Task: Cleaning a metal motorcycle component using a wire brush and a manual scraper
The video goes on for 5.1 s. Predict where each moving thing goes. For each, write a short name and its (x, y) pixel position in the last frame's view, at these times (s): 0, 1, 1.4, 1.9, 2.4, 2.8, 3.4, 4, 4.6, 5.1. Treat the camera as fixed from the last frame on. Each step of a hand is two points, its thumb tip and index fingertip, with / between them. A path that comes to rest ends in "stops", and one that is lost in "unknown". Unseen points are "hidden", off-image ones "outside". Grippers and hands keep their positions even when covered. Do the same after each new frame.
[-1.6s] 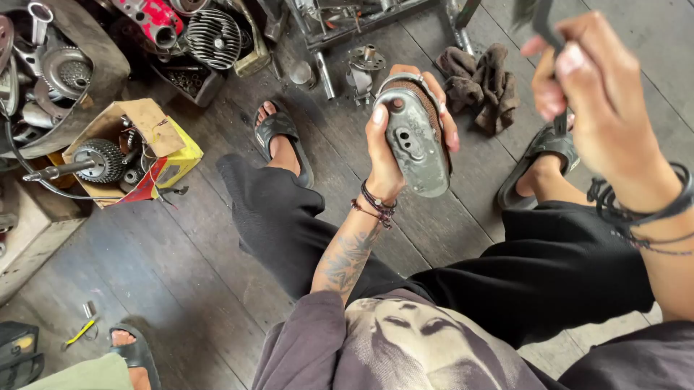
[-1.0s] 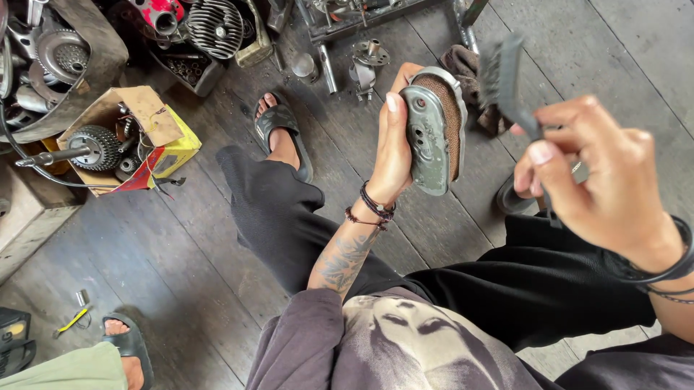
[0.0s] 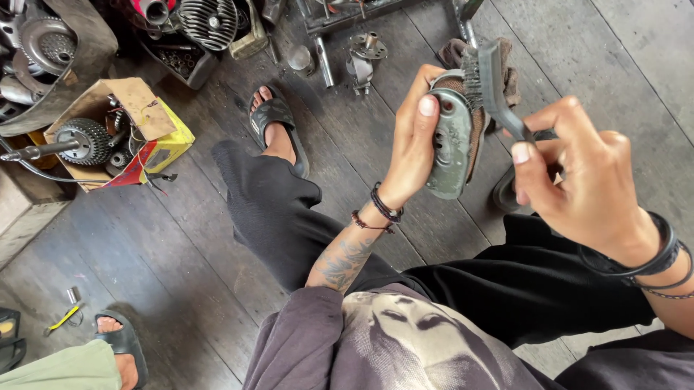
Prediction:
oval metal air filter: (452, 135) (451, 138) (441, 131) (437, 124) (464, 142) (433, 127) (451, 150) (466, 138) (472, 134) (477, 140)
black-handled wire brush: (516, 128) (510, 132) (501, 142) (501, 150) (521, 140) (507, 175) (582, 104) (566, 105) (585, 85) (545, 127)
left hand: (428, 98)/(460, 92) (425, 93)/(458, 97) (414, 90)/(449, 86) (401, 81)/(431, 92) (440, 100)/(465, 109) (397, 80)/(430, 93) (436, 93)/(474, 88) (445, 88)/(476, 90) (460, 105)/(476, 56) (470, 111)/(505, 71)
right hand: (518, 143)/(531, 136) (512, 149)/(525, 145) (507, 163)/(517, 157) (505, 170)/(515, 164) (520, 157)/(535, 150) (519, 203)/(531, 186) (580, 99)/(596, 94) (561, 112)/(594, 99) (572, 80)/(608, 84) (507, 134)/(565, 126)

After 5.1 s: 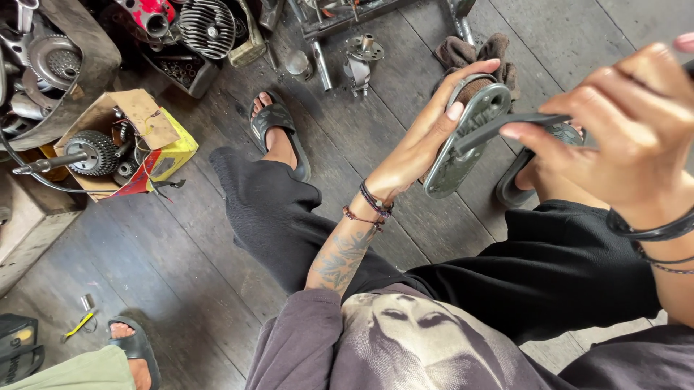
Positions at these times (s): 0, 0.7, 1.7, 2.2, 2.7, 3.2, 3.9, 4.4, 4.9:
oval metal air filter: (466, 135) (463, 135) (464, 139) (463, 140) (461, 137) (458, 135) (449, 124) (447, 128) (443, 121)
black-handled wire brush: (537, 119) (555, 93) (550, 96) (535, 116) (526, 118) (526, 117) (560, 82) (536, 104) (514, 132)
left hand: (457, 107)/(492, 65) (456, 102)/(490, 64) (463, 106)/(502, 71) (459, 106)/(499, 74) (456, 103)/(492, 71) (452, 101)/(484, 68) (424, 96)/(451, 49) (433, 94)/(466, 58) (425, 83)/(452, 49)
right hand: (499, 128)/(557, 118) (532, 101)/(583, 90) (519, 110)/(573, 91) (500, 120)/(552, 108) (478, 131)/(543, 117) (481, 125)/(547, 115) (526, 88)/(583, 82) (499, 113)/(552, 102) (462, 152)/(515, 136)

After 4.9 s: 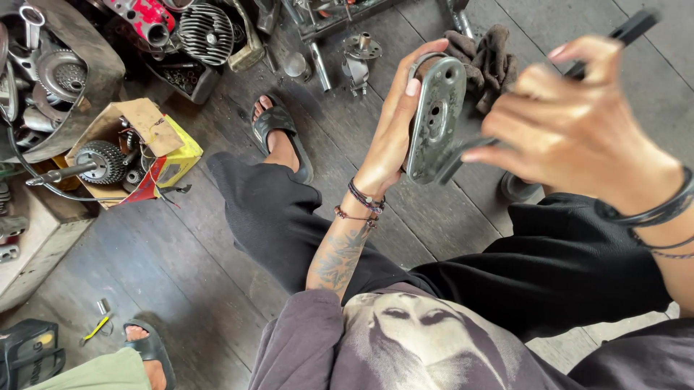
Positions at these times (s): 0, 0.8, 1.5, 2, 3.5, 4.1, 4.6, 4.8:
oval metal air filter: (435, 119) (440, 118) (448, 126) stops
black-handled wire brush: (510, 128) (510, 112) (515, 120) (516, 125) (532, 66) (539, 64) (544, 66) (536, 73)
left hand: (414, 82)/(442, 47) (419, 81)/(443, 49) (434, 93)/(462, 59) (434, 93)/(463, 61) (422, 96)/(452, 48) (434, 93)/(462, 57) stops
right hand: (457, 149)/(511, 131) (456, 133)/(505, 120) (468, 128)/(534, 115) (469, 139)/(533, 118) (557, 71)/(534, 46) (510, 75)/(556, 64) (508, 80)/(573, 67) (501, 84)/(564, 72)

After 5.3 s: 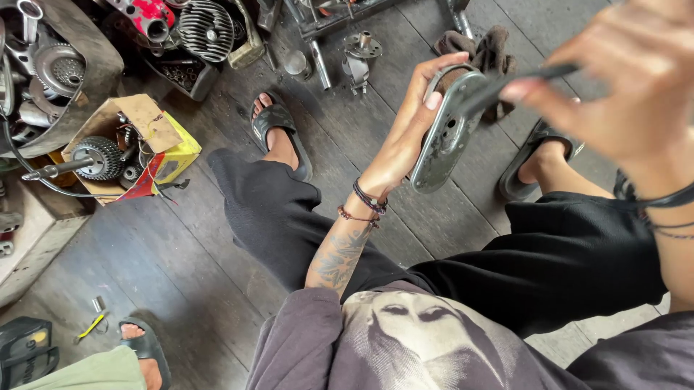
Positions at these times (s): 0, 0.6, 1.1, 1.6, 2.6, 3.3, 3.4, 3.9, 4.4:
oval metal air filter: (448, 129) (447, 128) (448, 132) (447, 132) (449, 134) (451, 137) (452, 137) (443, 127) (431, 125)
black-handled wire brush: (537, 76) (540, 76) (531, 91) (526, 99) (521, 106) (525, 97) (509, 113) (518, 95) (509, 122)
left hand: (434, 96)/(461, 61) (434, 94)/(459, 58) (437, 98)/(463, 65) (435, 98)/(460, 63) (441, 100)/(467, 66) (444, 102)/(474, 69) (441, 104)/(469, 68) (426, 94)/(455, 60) (416, 86)/(446, 59)
right hand: (502, 88)/(558, 74) (509, 89)/(572, 68) (499, 104)/(568, 83) (491, 119)/(556, 93) (479, 130)/(544, 102) (494, 115)/(559, 91) (471, 136)/(535, 106) (476, 116)/(544, 92) (454, 150)/(521, 115)

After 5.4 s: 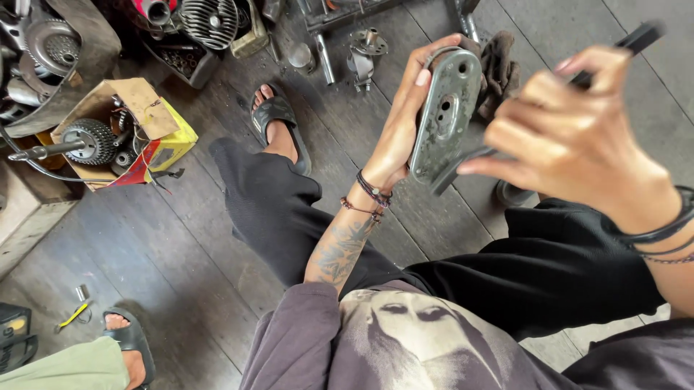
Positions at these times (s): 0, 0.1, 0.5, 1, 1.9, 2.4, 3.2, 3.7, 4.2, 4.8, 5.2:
oval metal air filter: (446, 115) (448, 112) (453, 119) (439, 93) (451, 84) (447, 84) (451, 92) (461, 98) (461, 98) (451, 97) (457, 105)
black-handled wire brush: (510, 139) (513, 124) (508, 130) (520, 109) (470, 170) (443, 190) (447, 186) (455, 193) (466, 167) (442, 191) (644, 110)
left hand: (427, 72)/(455, 45) (428, 71)/(454, 42) (438, 77)/(466, 52) (411, 51)/(443, 11) (420, 47)/(461, 10) (416, 48)/(458, 14) (425, 51)/(468, 24) (435, 61)/(478, 38) (436, 60)/(483, 35) (423, 56)/(471, 31) (433, 60)/(489, 33)
right hand: (451, 162)/(516, 141) (468, 145)/(532, 112) (453, 159)/(511, 131) (487, 118)/(523, 111) (471, 191)/(460, 191) (447, 212)/(435, 213) (451, 202)/(438, 204) (458, 207)/(444, 208) (469, 186)/(453, 187) (447, 208)/(433, 209) (674, 107)/(662, 114)

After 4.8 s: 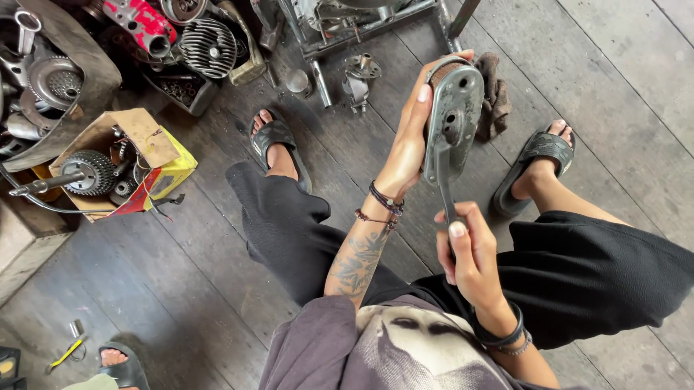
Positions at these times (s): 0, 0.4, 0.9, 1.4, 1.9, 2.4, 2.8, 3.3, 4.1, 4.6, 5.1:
oval metal air filter: (452, 121) (460, 128) (474, 134) (472, 140) (477, 142) stops
black-handled wire brush: (449, 208) (629, 125) (548, 116) (524, 132) (534, 128) (548, 120) (536, 143) (540, 140) (557, 119) (567, 111) (560, 120)
left hand: (426, 86)/(467, 61) (437, 90)/(484, 63) (456, 101)/(494, 76) (454, 104)/(491, 81) (462, 106)/(497, 83) (464, 108)/(500, 83) (461, 105)/(496, 85) (459, 104)/(494, 82) (461, 107)/(496, 84) (465, 109)/(501, 87) (462, 112)/(495, 86)
right hand: (455, 224)/(441, 225) (655, 122)/(644, 127) (528, 115)/(585, 118) (494, 141)/(557, 134) (508, 138)/(557, 127) (519, 130)/(576, 121) (502, 146)/(567, 143) (509, 145)/(567, 139) (536, 116)/(602, 126) (550, 112)/(613, 121) (540, 125)/(601, 125)

